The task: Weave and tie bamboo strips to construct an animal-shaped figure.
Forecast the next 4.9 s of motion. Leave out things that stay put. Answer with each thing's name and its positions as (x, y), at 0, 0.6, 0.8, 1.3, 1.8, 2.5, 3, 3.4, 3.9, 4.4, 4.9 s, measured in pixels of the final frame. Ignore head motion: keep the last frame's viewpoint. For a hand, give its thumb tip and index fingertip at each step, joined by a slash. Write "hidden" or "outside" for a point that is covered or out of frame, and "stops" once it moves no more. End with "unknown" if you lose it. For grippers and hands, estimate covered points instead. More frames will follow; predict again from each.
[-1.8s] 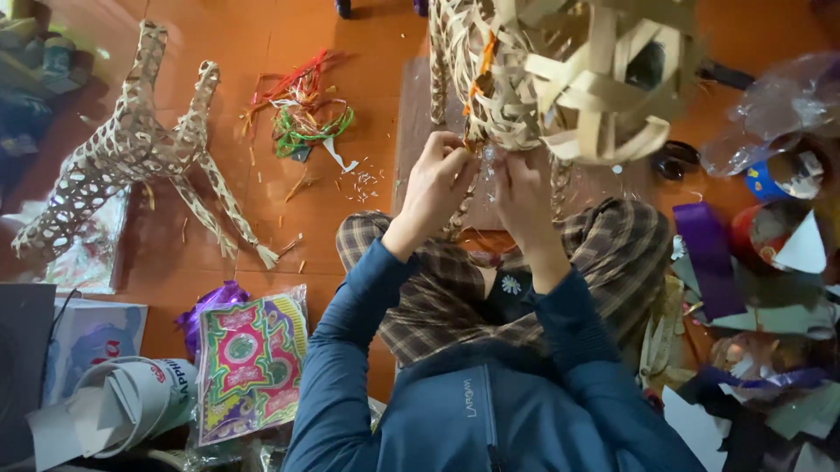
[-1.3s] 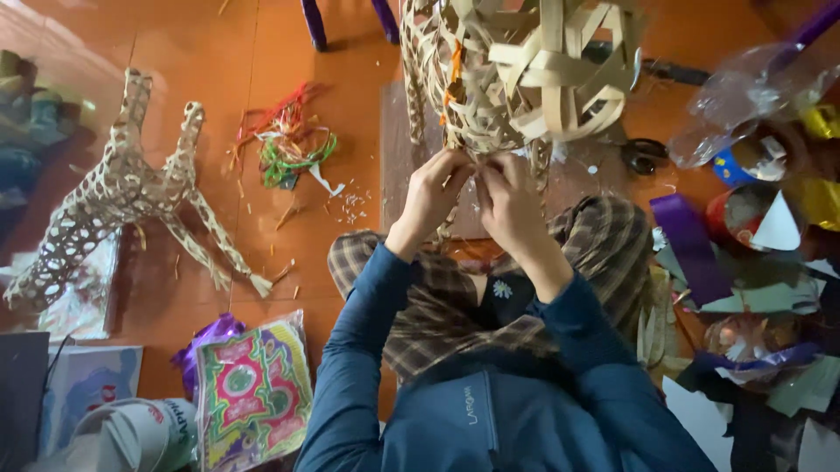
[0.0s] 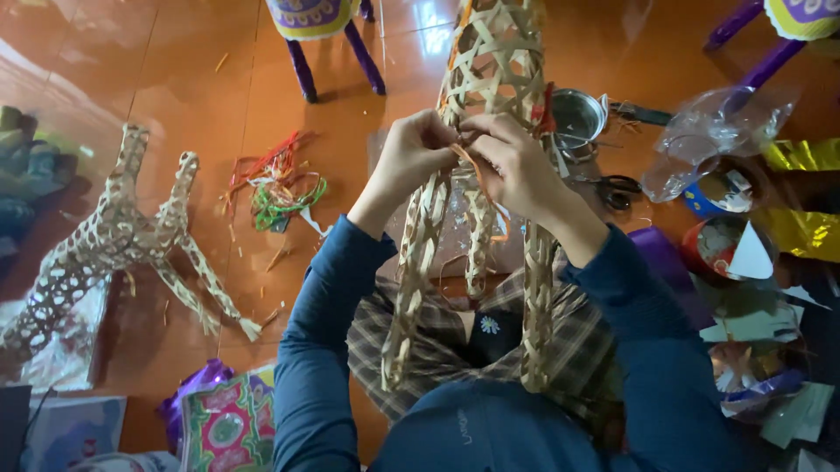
woven bamboo animal frame with orange ties: (488, 111) (488, 110) (489, 116) (484, 123) (494, 134) (478, 142) (476, 138) (475, 139) (472, 142) (480, 143) (476, 152)
orange tying string: (472, 168) (458, 156) (458, 218) (413, 199) (436, 240) (437, 255) (502, 292) (453, 193) (546, 276) (539, 282) (518, 294)
left hand: (454, 145)/(450, 139) (452, 148)/(451, 140) (448, 150)/(447, 145) (457, 177)/(450, 180) (451, 189)/(447, 195) (444, 199)/(440, 203) (447, 205)/(456, 204) (448, 195)/(452, 184) (428, 194)/(431, 169) (436, 197)/(437, 193) (444, 221)/(441, 230)
right hand: (463, 143)/(465, 145) (481, 144)/(452, 139) (470, 139)/(464, 137) (481, 163)/(483, 161) (480, 209)/(483, 217) (467, 233)/(476, 235) (476, 203)/(460, 157) (458, 195)/(451, 195) (444, 204)/(438, 199) (459, 200)/(443, 190) (453, 257)/(445, 250)

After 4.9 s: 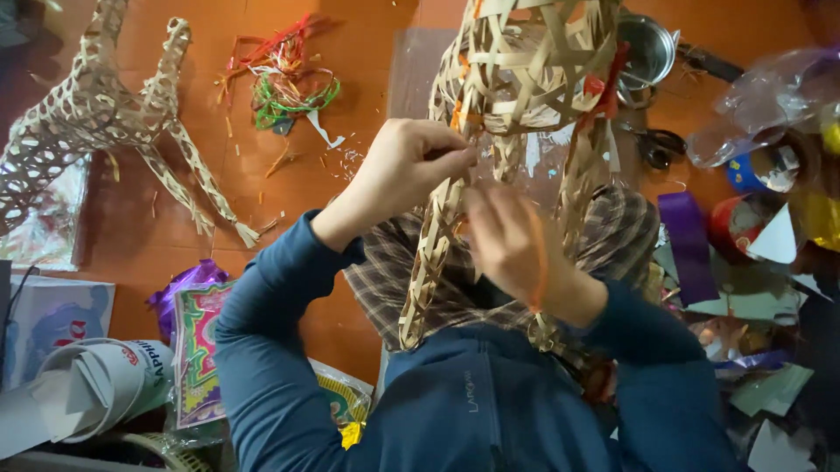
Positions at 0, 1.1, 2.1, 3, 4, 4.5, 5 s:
woven bamboo animal frame with orange ties: (528, 72) (512, 38) (507, 73) (498, 22) (518, 7) (499, 0) (477, 45)
red-handled scissors: hidden hidden hidden (619, 367) (618, 330) (468, 176) (470, 190)
orange tying string: (539, 249) (561, 191) (467, 143) (437, 80) (449, 88) (436, 109) (384, 185)
left hand: (473, 156)/(468, 166) (456, 185)/(428, 136) (421, 155)/(429, 155) (466, 104)/(431, 91) (446, 115)/(443, 92) (429, 117)/(429, 123) (353, 132)/(358, 131)
right hand: (474, 199)/(465, 189) (545, 171)/(562, 133) (523, 183)/(551, 157) (603, 395)/(609, 385) (612, 328)/(617, 313) (478, 185)/(473, 199) (480, 205)/(476, 193)

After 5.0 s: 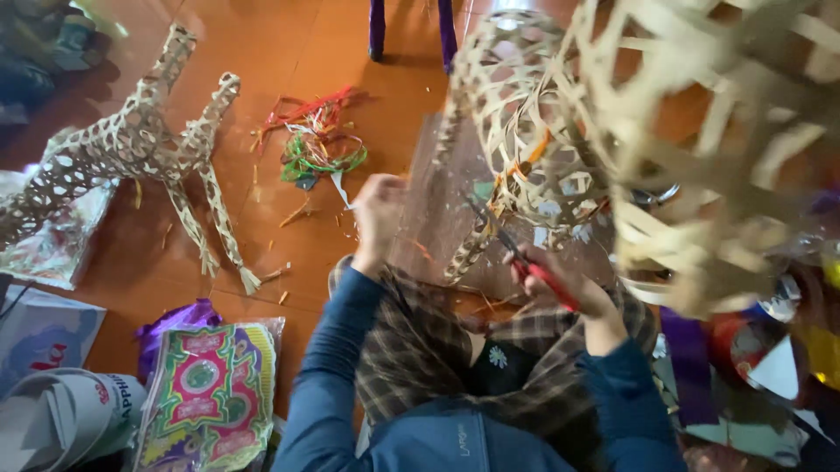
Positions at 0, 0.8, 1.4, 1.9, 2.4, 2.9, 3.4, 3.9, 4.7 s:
woven bamboo animal frame with orange ties: (532, 131) (526, 103) (544, 130) (522, 137) (538, 137) (543, 142) (560, 136) (560, 146) (530, 172)
red-handled scissors: (525, 262) (669, 390) (678, 430) stops
orange tying string: (409, 236) (321, 246) stops
left hand: (402, 186)/(408, 186) (508, 232)/(499, 198) (522, 247)/(512, 209) (489, 255)/(480, 254) (458, 231)/(446, 211) (456, 229)/(444, 213) (453, 234)/(441, 214) (455, 232)/(443, 216) (290, 295)/(286, 298)
right hand: (515, 273)/(510, 260) (643, 378)/(659, 383) (546, 225)/(590, 194) (559, 229)/(576, 225) (578, 233)/(609, 228) (583, 240)/(606, 234) (580, 236)/(606, 227) (581, 240)/(606, 233) (549, 278)/(557, 281)

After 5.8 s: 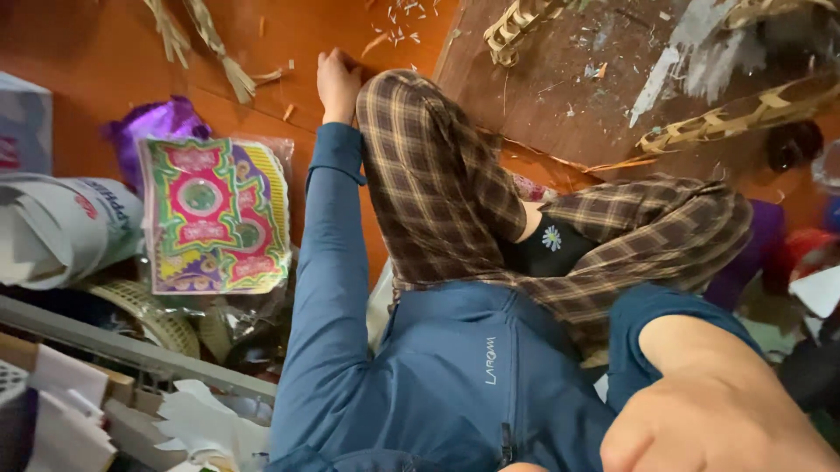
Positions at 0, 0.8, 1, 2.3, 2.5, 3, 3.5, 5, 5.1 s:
woven bamboo animal frame with orange ties: (669, 33) (669, 33) (669, 33) outside outside outside outside outside outside
orange tying string: (367, 49) (591, 125) (619, 172) (566, 149) (564, 149) stops
left hand: (357, 68)/(348, 63) (606, 141)/(615, 129) (675, 204)/(670, 196) outside outside outside outside outside outside

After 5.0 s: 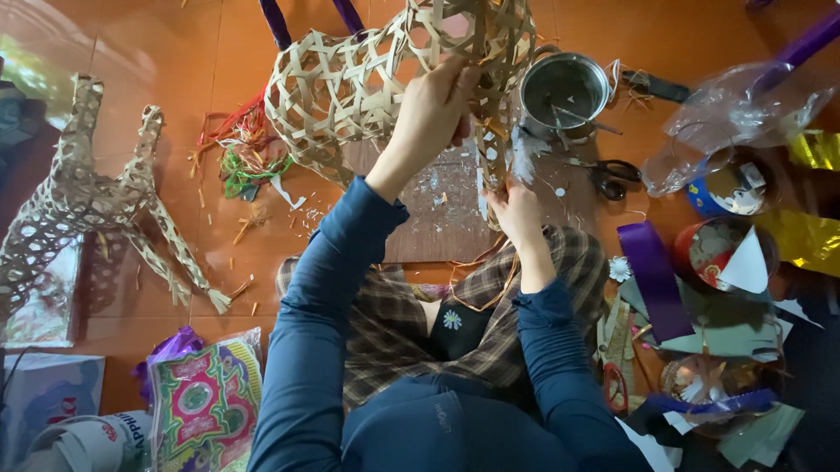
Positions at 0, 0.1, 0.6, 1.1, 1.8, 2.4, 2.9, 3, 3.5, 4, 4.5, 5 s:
woven bamboo animal frame with orange ties: (394, 85) (394, 85) (394, 87) (409, 89) (409, 89) (424, 94) (427, 91) (426, 89) (423, 95) (427, 62) (433, 65) (429, 69)
orange tying string: (493, 252) (494, 251) (493, 251) (487, 240) (503, 157) (504, 165) (508, 144) (511, 137) (504, 148) (467, 165) (489, 142) (493, 149)
left hand: (474, 74)/(476, 86) (470, 75)/(477, 82) (476, 77)/(477, 61) (501, 203)/(499, 198) (507, 173)/(505, 171) (513, 140)/(507, 153) (509, 131)/(505, 137) (508, 132)/(504, 135) (494, 122)/(487, 131) (461, 136)/(454, 144) (487, 131)/(476, 135) (493, 133)/(482, 134)
right hand: (481, 191)/(495, 191) (482, 192)/(497, 191) (482, 194)/(506, 164) (487, 204)/(479, 217) (485, 204)/(486, 201) (506, 178)/(498, 188) (507, 159)/(500, 164) (503, 149)/(496, 158) (534, 97)/(530, 79) (494, 129)/(492, 119) (498, 120)/(519, 109) (502, 112)/(511, 115)

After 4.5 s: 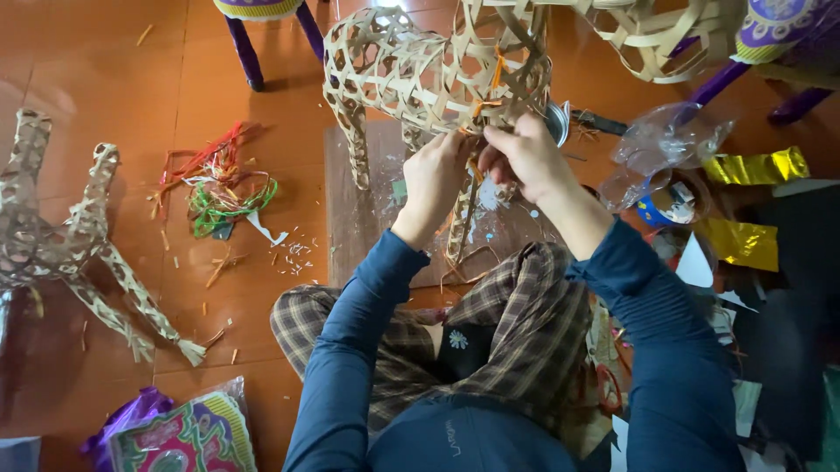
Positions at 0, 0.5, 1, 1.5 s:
orange tying string: (472, 151) (478, 157) (483, 149) (484, 171)
left hand: (472, 141)/(462, 144) (477, 142)/(467, 144) (483, 144)/(471, 141) (488, 143)/(487, 125)
right hand: (482, 130)/(493, 124) (488, 122)/(490, 127) (484, 126)/(487, 153) (496, 130)/(494, 125)

